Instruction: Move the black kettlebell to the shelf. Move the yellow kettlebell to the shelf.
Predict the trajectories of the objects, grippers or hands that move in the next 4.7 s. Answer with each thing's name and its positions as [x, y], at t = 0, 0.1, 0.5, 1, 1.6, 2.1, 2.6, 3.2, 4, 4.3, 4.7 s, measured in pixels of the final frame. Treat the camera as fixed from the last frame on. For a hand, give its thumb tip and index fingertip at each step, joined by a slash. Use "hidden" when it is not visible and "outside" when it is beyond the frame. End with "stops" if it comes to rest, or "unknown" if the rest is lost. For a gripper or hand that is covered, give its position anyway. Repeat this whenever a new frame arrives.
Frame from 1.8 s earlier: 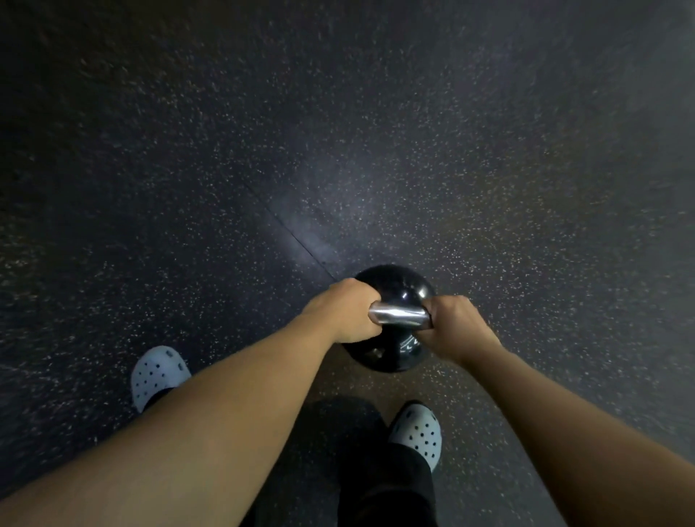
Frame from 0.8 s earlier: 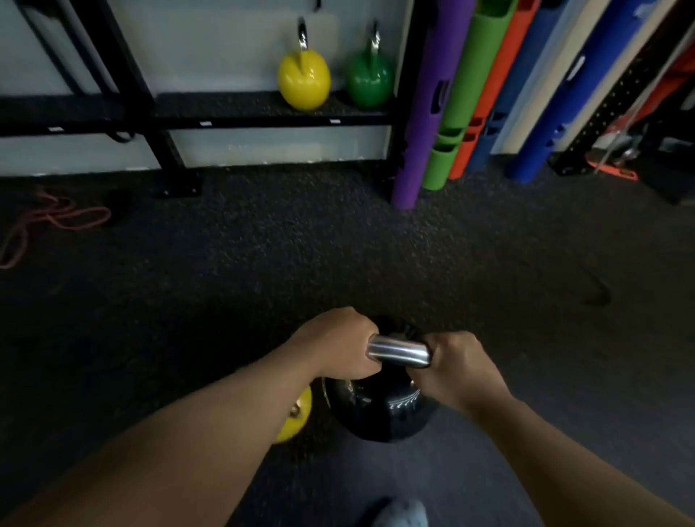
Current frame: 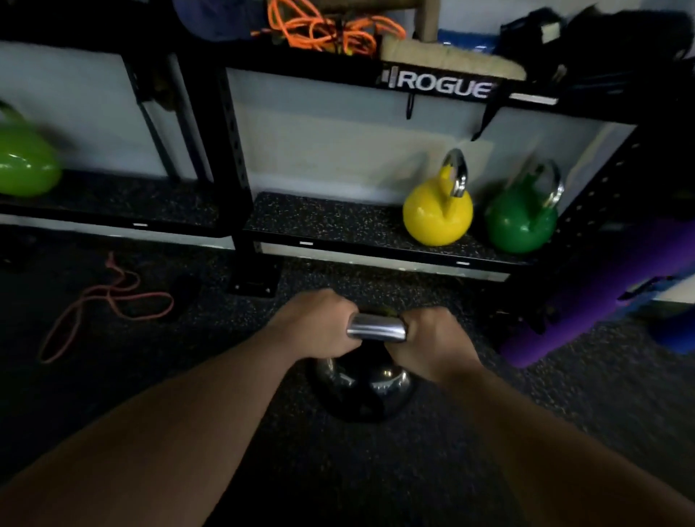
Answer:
black kettlebell: [364, 372] [347, 328] [332, 226] [317, 194] stops
yellow kettlebell: outside outside outside outside outside outside outside outside outside outside [313, 414]
left hand: [355, 330]/[341, 328] [341, 291]/[327, 288] [321, 196]/[318, 193] [305, 165]/[304, 162] [308, 157]/[306, 153] [329, 159]/[342, 136] [444, 299]/[464, 293] outside outside outside [289, 396]/[282, 385]
right hand: [391, 330]/[396, 333] [374, 293]/[381, 297] [353, 193]/[352, 194] [329, 166]/[329, 164] [331, 156]/[334, 154] [356, 164]/[364, 151] [473, 334]/[486, 321] outside outside outside [306, 409]/[313, 416]

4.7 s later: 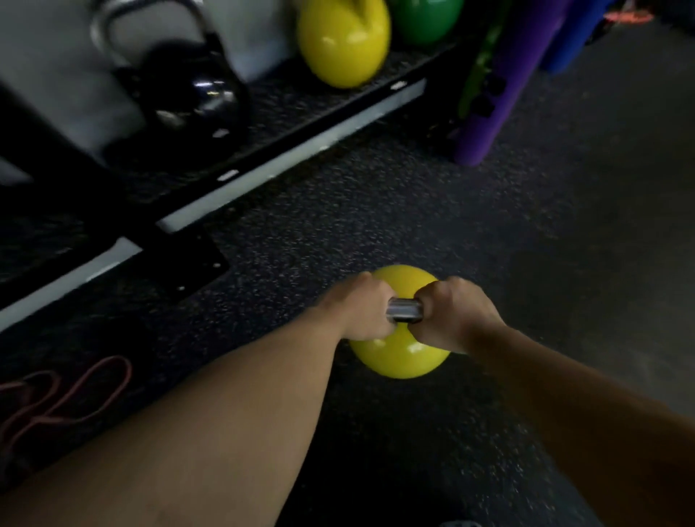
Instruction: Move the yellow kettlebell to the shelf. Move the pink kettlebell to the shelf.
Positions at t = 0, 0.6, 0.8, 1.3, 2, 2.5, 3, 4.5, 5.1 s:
yellow kettlebell: [400, 323] outside outside outside outside outside outside stops
left hand: [389, 324]/[380, 321] outside outside outside outside outside outside outside outside
right hand: [417, 321]/[426, 320] outside/[6, 302] outside outside outside outside outside outside outside

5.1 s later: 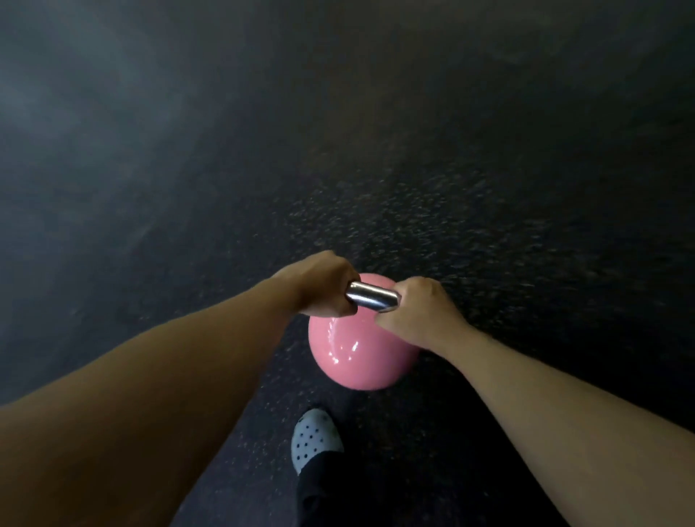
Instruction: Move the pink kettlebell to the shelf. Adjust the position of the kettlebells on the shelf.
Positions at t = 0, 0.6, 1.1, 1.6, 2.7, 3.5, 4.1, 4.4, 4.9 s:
pink kettlebell: [364, 334] outside outside outside outside outside stops
left hand: [358, 305]/[361, 301] outside unknown
right hand: [391, 313]/[394, 311] outside unknown

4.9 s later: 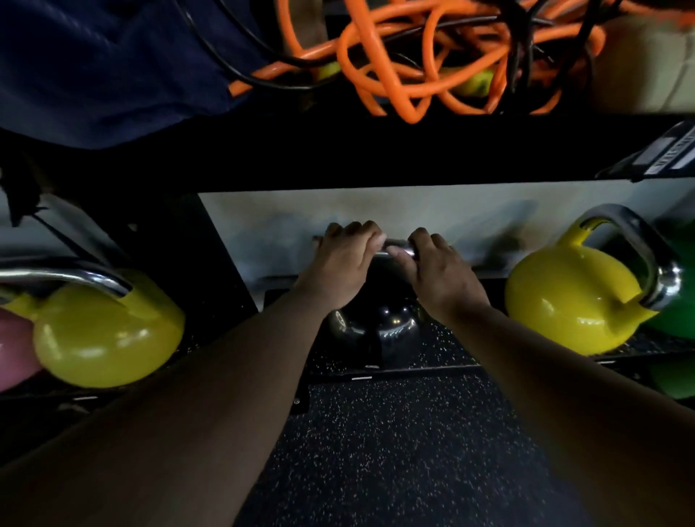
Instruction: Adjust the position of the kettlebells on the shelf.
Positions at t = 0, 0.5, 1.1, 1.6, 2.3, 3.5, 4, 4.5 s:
black kettlebell: [375, 313] [374, 311] [373, 315] [370, 314] [370, 315] [326, 303] stops
yellow kettlebell: [106, 326] [106, 326] [106, 326] [106, 326] [106, 326] [91, 330] [87, 328] [93, 333]
left hand: [375, 234]/[374, 243] [365, 222]/[329, 211] [363, 222]/[351, 209] [363, 219]/[365, 209] [367, 223]/[363, 213] outside [4, 271]/outside [24, 263]/[12, 252]
right hand: [391, 249]/[410, 245] [387, 243]/[387, 248] [400, 244]/[377, 240] [392, 251]/[383, 236] [393, 250]/[384, 236] [17, 279]/[61, 254] [8, 266]/[53, 271] [19, 266]/[54, 289]

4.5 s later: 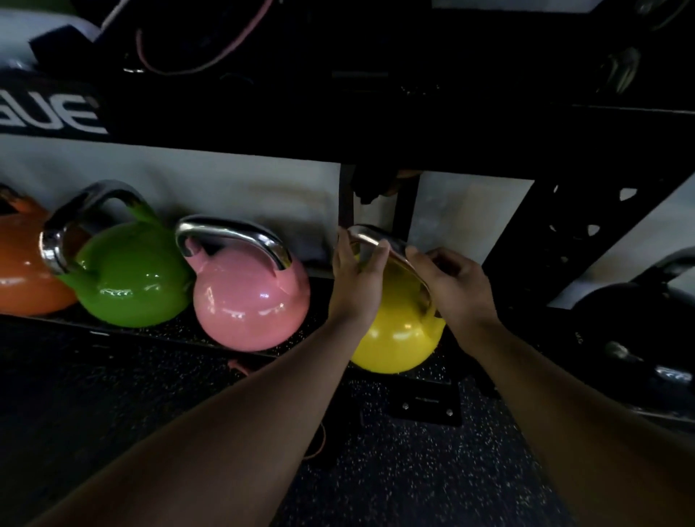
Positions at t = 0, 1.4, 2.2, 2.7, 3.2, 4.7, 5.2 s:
yellow kettlebell: [393, 315] [375, 312] [384, 316] [382, 313] [376, 304] stops
left hand: [386, 241]/[343, 227] [376, 223]/[358, 209] [379, 216]/[384, 208] [379, 219]/[382, 215] [319, 234]/[328, 241] [231, 200]/[257, 210] [224, 196]/[247, 193]
right hand: [412, 245]/[412, 270] [403, 238]/[389, 237] [397, 242]/[394, 230] [390, 237]/[392, 222] [372, 234]/[383, 213] [237, 222]/[238, 217] [232, 221]/[235, 211]

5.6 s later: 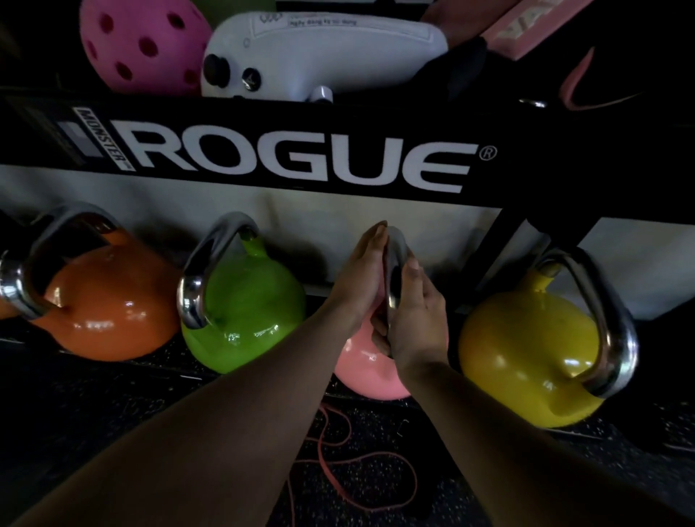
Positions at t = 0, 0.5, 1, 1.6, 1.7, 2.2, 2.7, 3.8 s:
yellow kettlebell: [534, 350] [534, 350] [534, 350] [534, 350] [534, 350] [534, 350] [545, 361] [536, 357]
pink kettlebell: [382, 339] [386, 342] [389, 340] [391, 342] [393, 342] [413, 348] [458, 351] [458, 351]
left hand: [381, 231]/[388, 224] [384, 228]/[395, 222] [386, 231]/[398, 227] [384, 232]/[395, 228] [386, 231]/[395, 226] [422, 277]/[419, 242] [620, 285]/[571, 258] [600, 311]/[566, 274]
right hand: [412, 263]/[388, 259] [407, 267]/[395, 254] [412, 266]/[402, 246] [408, 269]/[398, 249] [408, 266]/[397, 248] [484, 304]/[468, 288] [604, 369]/[604, 336] [658, 335]/[634, 328]

